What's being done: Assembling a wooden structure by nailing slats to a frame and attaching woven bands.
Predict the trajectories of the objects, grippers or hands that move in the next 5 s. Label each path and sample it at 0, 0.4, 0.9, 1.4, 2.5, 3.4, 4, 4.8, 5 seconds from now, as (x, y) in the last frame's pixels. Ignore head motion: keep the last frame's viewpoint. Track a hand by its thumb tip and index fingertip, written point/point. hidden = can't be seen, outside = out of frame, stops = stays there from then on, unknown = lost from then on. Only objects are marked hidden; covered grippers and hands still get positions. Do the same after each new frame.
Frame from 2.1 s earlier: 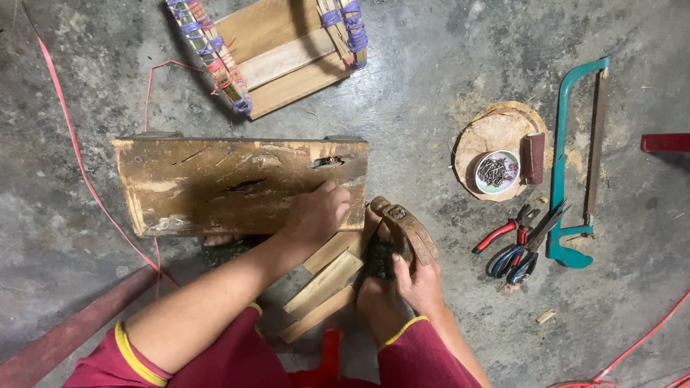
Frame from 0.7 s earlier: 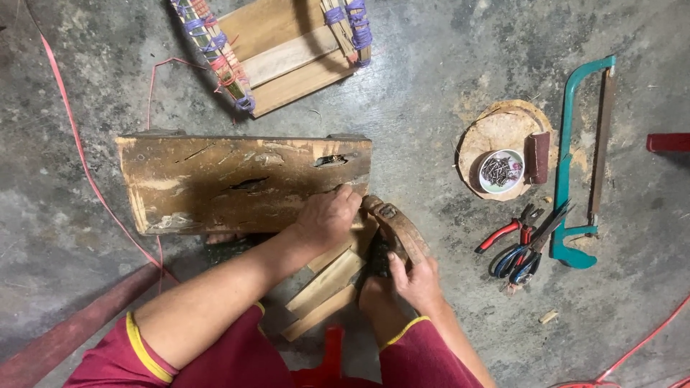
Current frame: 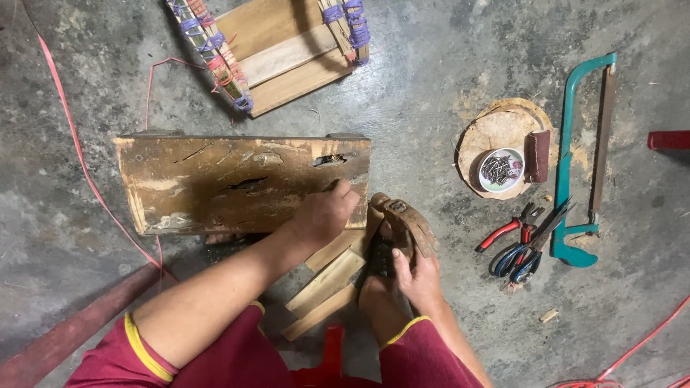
claw hammer with wooden handle: (410, 230) (408, 230) (408, 229) (396, 232) (406, 235) (401, 232) (406, 241) (397, 230) (411, 227)
left hand: (350, 202)/(345, 205) (350, 203)/(344, 207) (350, 204)/(343, 207) (352, 202)/(347, 207) (353, 203)/(348, 197) (352, 201)/(349, 195) (343, 193)/(345, 196) (345, 187)/(344, 204) (340, 190)/(341, 207)
right hand: (390, 257)/(399, 235) (394, 251)/(401, 227) (392, 252)/(401, 227) (386, 248)/(386, 230) (393, 254)/(396, 234) (392, 250)/(388, 226) (394, 258)/(390, 232) (386, 249)/(387, 222) (395, 246)/(399, 220)

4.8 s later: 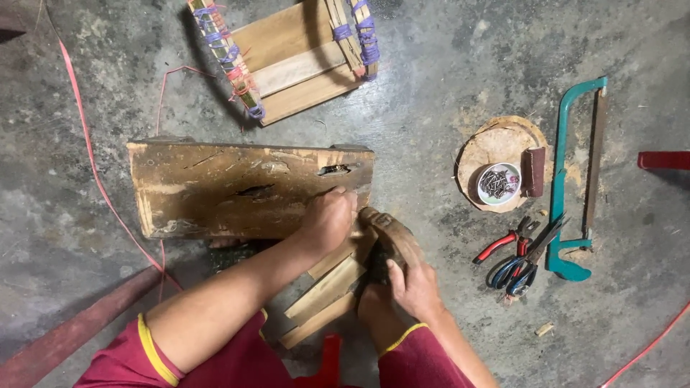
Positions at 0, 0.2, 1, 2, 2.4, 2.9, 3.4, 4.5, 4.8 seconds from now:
claw hammer with wooden handle: (400, 241) (414, 239) (410, 236) (406, 250) (414, 239) (415, 241) (410, 242) (428, 264) (428, 264)
left hand: (350, 197)/(348, 214) (344, 200)/(345, 217) (355, 213)/(355, 219) (351, 212)/(349, 216) (352, 210)/(349, 216) (351, 218)/(346, 221) (351, 211)/(348, 212) (395, 257)/(391, 262) (397, 265)/(397, 267)
right hand: (389, 259)/(390, 232) (398, 256)/(402, 231) (395, 264)/(403, 240) (393, 270)/(394, 247) (392, 255)/(403, 225) (394, 267)/(405, 242) (394, 266)/(402, 245) (388, 262)/(392, 252) (413, 274)/(413, 272)

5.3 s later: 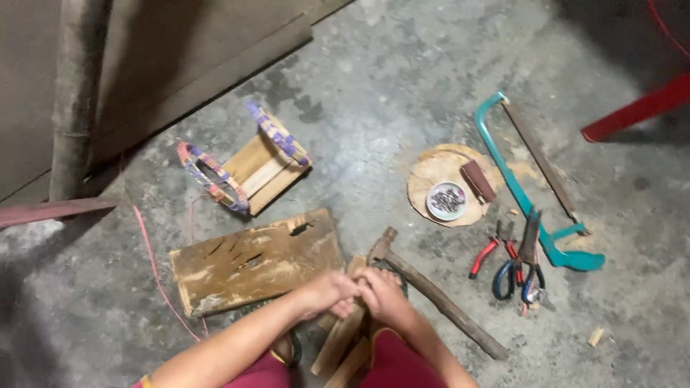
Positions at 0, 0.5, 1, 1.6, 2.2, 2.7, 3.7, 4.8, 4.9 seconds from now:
wooden slat frame with two wrapped hoops: (254, 170) (254, 170) (254, 170) (254, 170) (223, 145) (213, 160) (247, 205) stops
left hand: (357, 290)/(355, 299) (299, 260)/(301, 269) (278, 256)/(292, 254) (163, 188)/(161, 177) (202, 174)/(205, 175) (160, 191)/(163, 179) (217, 249)/(211, 224) (217, 240)/(220, 240) (213, 237)/(217, 235)
right hand: (360, 285)/(355, 280) (385, 242)/(383, 241) (375, 222)/(379, 209) (370, 203)/(371, 193) (267, 148)/(260, 141) (290, 196)/(286, 191) (281, 265)/(275, 265) (236, 269)/(230, 241) (232, 260)/(231, 238)

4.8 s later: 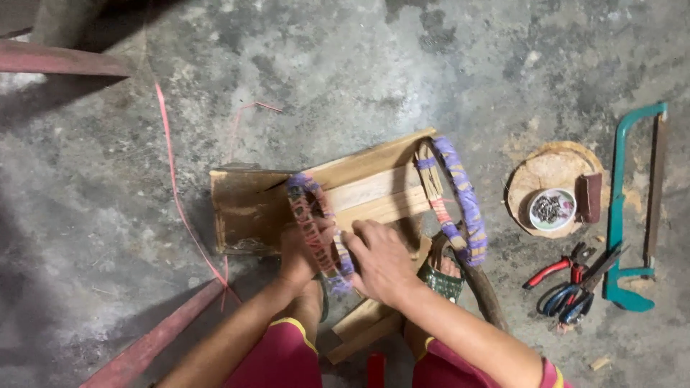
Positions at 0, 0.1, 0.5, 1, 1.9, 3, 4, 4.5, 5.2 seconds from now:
claw hammer with wooden handle: (479, 286) (479, 286) (479, 286) (479, 286) (479, 286) (479, 286) (493, 275) (422, 243) (395, 248)
wooden slat frame with two wrapped hoops: (369, 189) (374, 188) (379, 182) (378, 178) (384, 182) (382, 186) (373, 181) (377, 198) (386, 198)
left hand: (328, 225)/(330, 225) (336, 229)/(338, 226) (336, 227)/(337, 226) (334, 225)/(336, 220) (340, 241)/(334, 229) (330, 231)/(334, 231) (338, 227)/(342, 215) (348, 231)/(351, 241) (338, 227)/(340, 238)
right hand: (347, 266)/(344, 231) (340, 251)/(341, 225) (344, 244)/(345, 233) (350, 254)/(350, 235) (360, 250)/(360, 237) (351, 257)/(357, 236) (495, 300)/(495, 285) (418, 273)/(426, 257) (393, 270)/(392, 244)

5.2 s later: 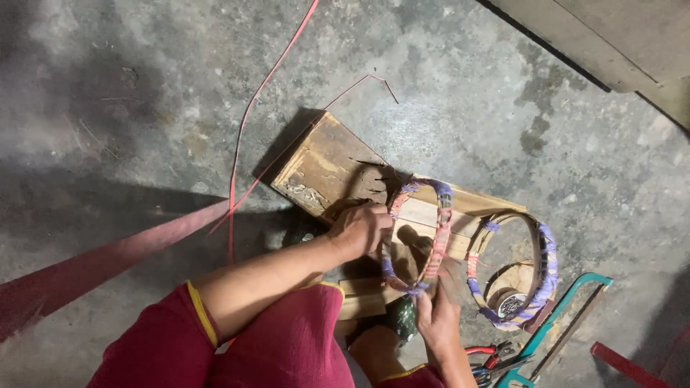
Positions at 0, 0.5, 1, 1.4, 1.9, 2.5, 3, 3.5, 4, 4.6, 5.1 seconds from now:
claw hammer with wooden handle: (437, 269) (440, 273) (437, 273) (433, 276) (454, 275) (435, 272) (443, 283) (430, 277) (445, 283) (446, 281) (442, 307)
wooden slat frame with two wrapped hoops: (455, 224) (458, 221) (459, 219) (460, 219) (460, 220) (460, 218) (460, 215) (457, 212) (460, 212) (457, 207) (452, 208)
left hand: (365, 211)/(356, 220) (369, 208)/(357, 210) (400, 243)/(389, 227) (378, 234)/(393, 220) (380, 238)/(391, 225) (378, 228)/(395, 216) (380, 231)/(390, 221) (395, 237)/(389, 219) (377, 233)/(382, 226) (386, 222)/(379, 225) (387, 227)/(382, 228)
right hand: (419, 284)/(425, 261) (426, 289)/(431, 262) (426, 296)/(435, 266) (425, 298)/(426, 276) (433, 293)/(443, 268) (426, 292)/(426, 277) (426, 296)/(434, 276) (426, 295)/(420, 297) (428, 296)/(437, 275) (427, 294)/(433, 273) (429, 321)/(432, 298)

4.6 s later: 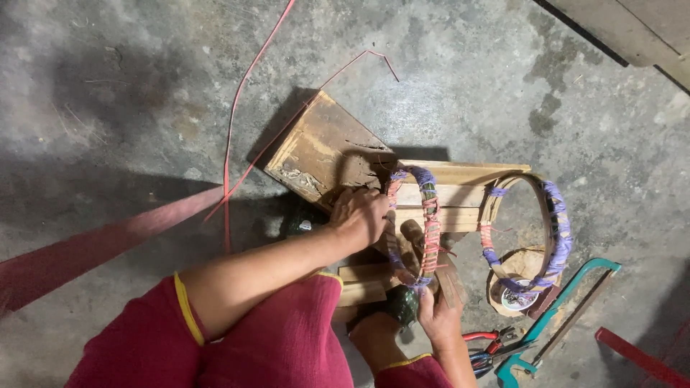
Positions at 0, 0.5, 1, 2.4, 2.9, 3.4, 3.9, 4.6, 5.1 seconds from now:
claw hammer with wooden handle: (442, 273) (435, 298) (429, 271) (432, 260) (436, 264) (437, 273) (442, 287) stops
wooden slat frame with two wrapped hoops: (455, 197) (449, 199) (441, 187) (433, 178) (431, 180) (424, 185) (416, 180) (427, 170) (432, 170)
left hand: (382, 212)/(375, 215) (383, 217)/(377, 218) (382, 222)/(374, 189) (390, 223)/(387, 188) (381, 218)/(372, 202) (380, 217)/(374, 178) (381, 227)/(382, 186) (372, 206)/(386, 177) (319, 202)/(321, 207)
right hand: (423, 286)/(429, 264) (423, 311)/(427, 289) (417, 289)/(426, 264) (426, 283)/(433, 262) (430, 286)/(431, 267) (424, 283)/(449, 275) (401, 222)/(408, 218) (405, 227)/(410, 216) (405, 248)/(413, 234)

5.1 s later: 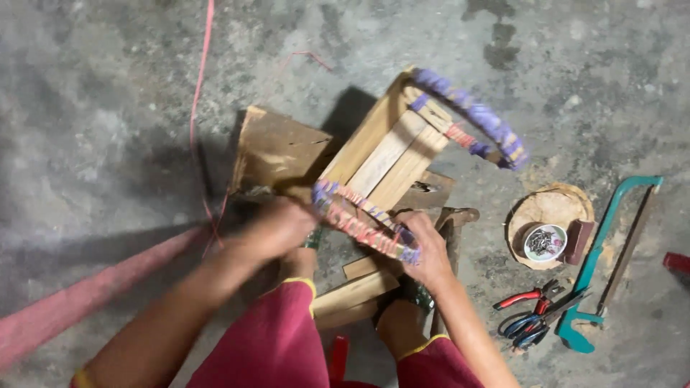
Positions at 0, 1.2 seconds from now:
wooden slat frame with two wrapped hoops: (385, 154) (354, 180)
left hand: (301, 224)/(307, 227) (366, 180)/(392, 194)
right hand: (386, 240)/(392, 223) (413, 250)/(414, 227)

